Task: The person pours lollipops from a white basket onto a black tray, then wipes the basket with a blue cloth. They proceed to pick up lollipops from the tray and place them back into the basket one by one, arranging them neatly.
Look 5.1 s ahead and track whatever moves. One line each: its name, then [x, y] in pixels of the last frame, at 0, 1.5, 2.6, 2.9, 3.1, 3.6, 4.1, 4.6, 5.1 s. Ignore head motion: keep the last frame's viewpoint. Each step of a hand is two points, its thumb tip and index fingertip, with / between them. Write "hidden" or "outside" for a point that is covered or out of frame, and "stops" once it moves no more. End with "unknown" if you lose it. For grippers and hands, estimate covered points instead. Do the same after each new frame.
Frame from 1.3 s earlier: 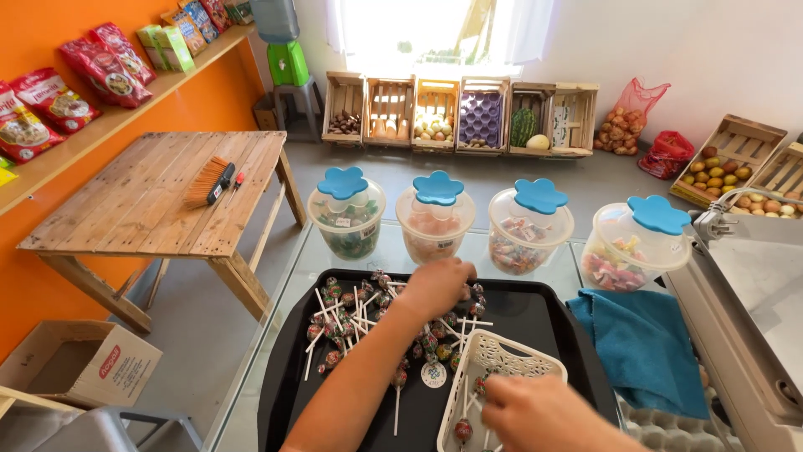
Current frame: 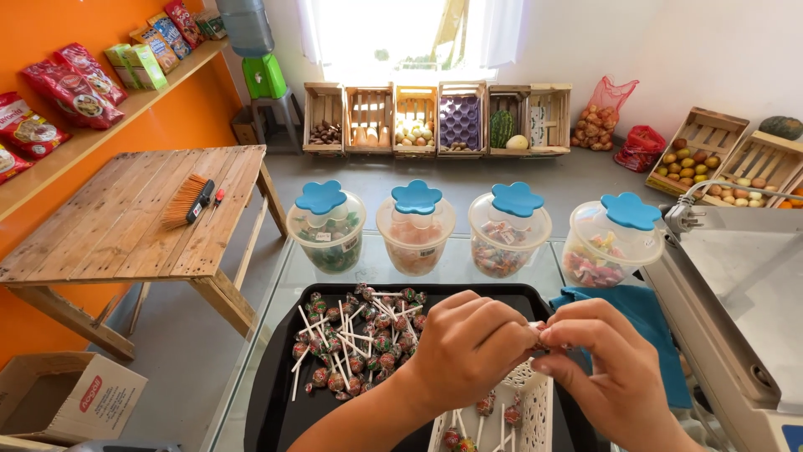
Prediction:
red wrapped lollipop: hidden [472, 271] [542, 341] [489, 401] [465, 385] stops
red wrapped lollipop: hidden hidden hidden hidden hidden hidden [465, 280] [534, 318] [559, 349]
left hand: [532, 326]/[525, 341] [477, 288]/[471, 257] [528, 319]/[546, 317] [458, 315]/[466, 262] [464, 312]/[464, 272] [422, 318]/[436, 316] [472, 279]/[477, 272] [509, 323]/[482, 320] [540, 386]/[513, 404]
right hand: [539, 360]/[546, 337] [545, 317]/[534, 298] [528, 354]/[535, 327] [487, 420]/[479, 400] [466, 400]/[470, 382] [497, 386]/[495, 357] [526, 345]/[528, 310] [563, 327]/[561, 315] [583, 335]/[558, 328]

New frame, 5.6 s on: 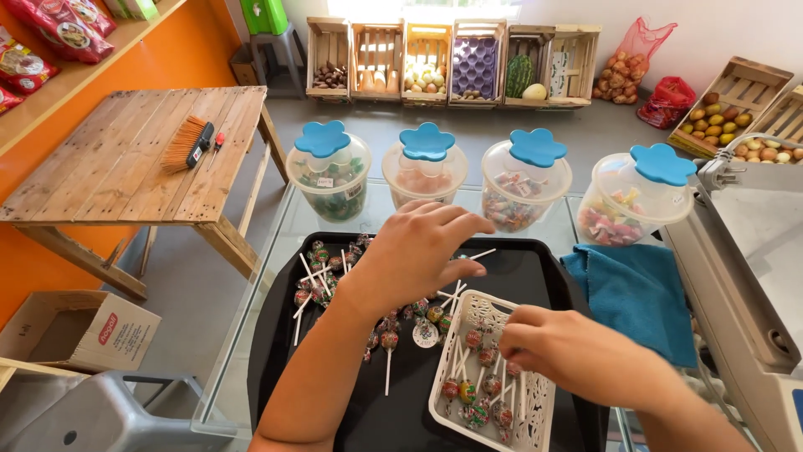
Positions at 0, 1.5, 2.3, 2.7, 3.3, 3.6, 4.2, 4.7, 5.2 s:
red wrapped lollipop: [513, 365] [512, 349] hidden hidden hidden hidden hidden hidden hidden
green wrapped lollipop: hidden [536, 288] [521, 347] [496, 335] hidden hidden hidden hidden hidden
red wrapped lollipop: hidden hidden hidden hidden hidden [431, 257] [506, 262] [554, 264] [527, 332]
left hand: [484, 275]/[488, 231] [529, 262]/[523, 277] [516, 332]/[528, 319] [451, 253]/[458, 226] [413, 274]/[407, 267] [429, 256]/[429, 256] [504, 253]/[507, 246] [496, 215]/[493, 213] [513, 309]/[512, 338]
right hand: [505, 364]/[506, 362] [539, 295]/[569, 319] [539, 382]/[526, 393] [491, 374]/[501, 371] [515, 372]/[498, 329] [522, 353]/[502, 311] [499, 274]/[504, 228] [559, 281]/[577, 268] [538, 350]/[541, 335]

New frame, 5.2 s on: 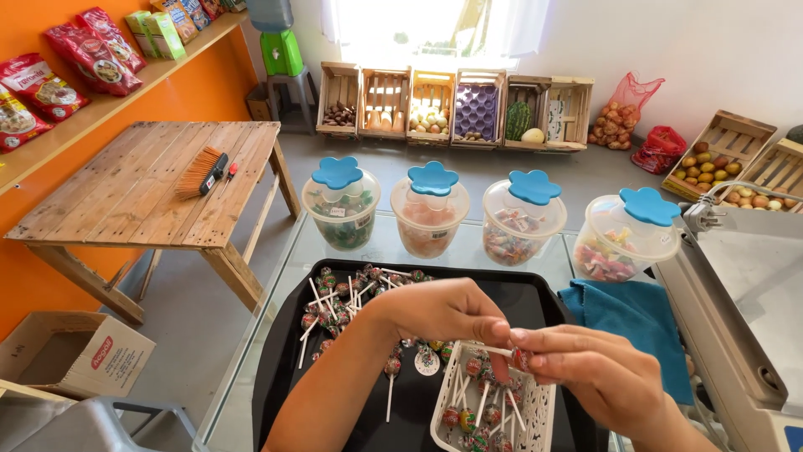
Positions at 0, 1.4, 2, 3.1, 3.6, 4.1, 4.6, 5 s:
red wrapped lollipop: [521, 358] [522, 385] hidden hidden hidden hidden hidden hidden
red wrapped lollipop: hidden hidden [466, 279] [510, 397] [492, 364] hidden hidden hidden
left hand: [508, 335]/[507, 364] [516, 291]/[495, 267] [496, 298]/[492, 257] outside [477, 331]/[489, 249] [495, 289]/[495, 260] [418, 277]/[435, 262] [422, 292]/[425, 274]
right hand: [531, 375]/[533, 360] [527, 396]/[523, 391] [534, 365]/[511, 358] [516, 390]/[494, 400] [513, 387]/[502, 372] [495, 431]/[439, 428] [494, 440]/[449, 425] [514, 441]/[455, 408]

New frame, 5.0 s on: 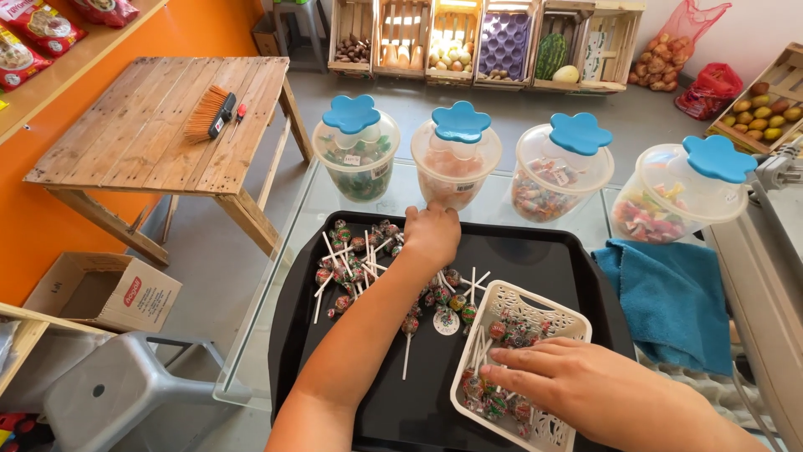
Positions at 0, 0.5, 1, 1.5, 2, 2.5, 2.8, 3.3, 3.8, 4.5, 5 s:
green and yellow wrapped lollipop: hidden hidden [541, 271] [561, 297] [517, 410] [522, 419] stops
green wrapped lollipop: hidden [483, 235] [528, 249] [521, 259] [512, 271] [539, 277] [549, 290] [560, 293] [573, 300] [524, 362] [494, 399]
left hand: [441, 246]/[445, 227] [494, 258]/[503, 227] [555, 310]/[538, 256] [572, 264]/[564, 279] [552, 277]/[532, 261] [520, 261]/[584, 240] [529, 282]/[591, 253] [556, 294]/[578, 286] [588, 295]/[602, 267] [508, 255]/[520, 203] [433, 232]/[444, 201]
right hand: [537, 408]/[475, 373] [539, 330]/[519, 291] [562, 283]/[564, 267] [581, 285]/[571, 305] [543, 417]/[540, 414] [538, 371]/[537, 360] [557, 319]/[577, 282] [581, 293]/[585, 285] [590, 309]/[586, 300] [518, 414]/[487, 413] [542, 386]/[535, 360]

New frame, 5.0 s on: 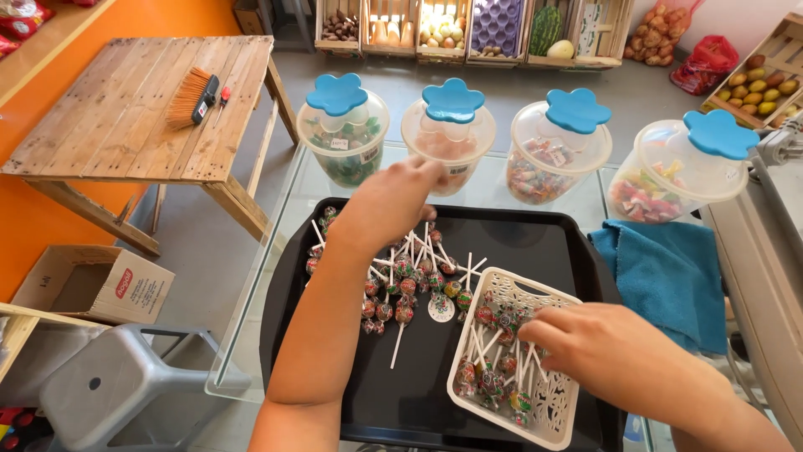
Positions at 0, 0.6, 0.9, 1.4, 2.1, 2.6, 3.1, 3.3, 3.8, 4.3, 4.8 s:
red wrapped lollipop: hidden hidden hidden [476, 210] [615, 225] [591, 278] [590, 275] [621, 275] [610, 278] [503, 312] hidden
dark wrapped lollipop: hidden hidden hidden hidden [550, 212] [508, 238] [541, 275] [582, 308] [509, 216] [487, 195] [497, 196]
left hand: [428, 217]/[439, 185] [431, 266]/[447, 258] [440, 254]/[444, 252] [486, 193]/[479, 209] [567, 218]/[580, 203] [575, 271]/[561, 253] [593, 289]/[589, 266] [620, 273]/[620, 263] [587, 269]/[547, 186] [508, 200]/[509, 192] [521, 206]/[548, 177]
right hand: [540, 369]/[532, 343] [543, 380]/[517, 334] [548, 375]/[522, 329] [547, 328]/[538, 292] [614, 251]/[629, 215] [621, 314]/[585, 283] [625, 285]/[612, 272] [642, 267]/[637, 260] [607, 289]/[593, 263] [501, 338]/[524, 317] [500, 332]/[516, 302]

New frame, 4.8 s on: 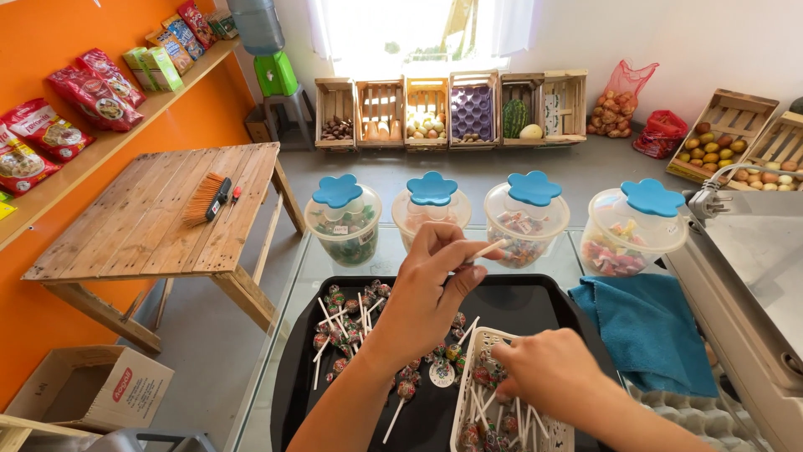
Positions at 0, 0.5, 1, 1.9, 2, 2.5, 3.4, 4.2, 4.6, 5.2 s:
dark wrapped lollipop: [462, 264] [529, 306] [542, 339] hidden hidden hidden hidden hidden hidden hidden
red wrapped lollipop: hidden hidden hidden hidden hidden [425, 304] [519, 334] [528, 327] [546, 373] [515, 375]
left hand: [481, 270]/[498, 246] [530, 319]/[519, 298] [504, 355]/[518, 371] [434, 326]/[417, 297] [427, 326]/[419, 307] [429, 291]/[437, 298] [516, 324]/[531, 323] [541, 333]/[524, 296] [504, 350]/[508, 277] [450, 332]/[442, 286]
right hand: [496, 392]/[507, 360] [540, 321]/[547, 303] [554, 345]/[540, 334] outside/[469, 438] [505, 447]/[473, 428] [520, 412]/[496, 368] [537, 355]/[528, 339] [538, 337]/[533, 316] [545, 383]/[531, 382] [519, 393]/[517, 382]

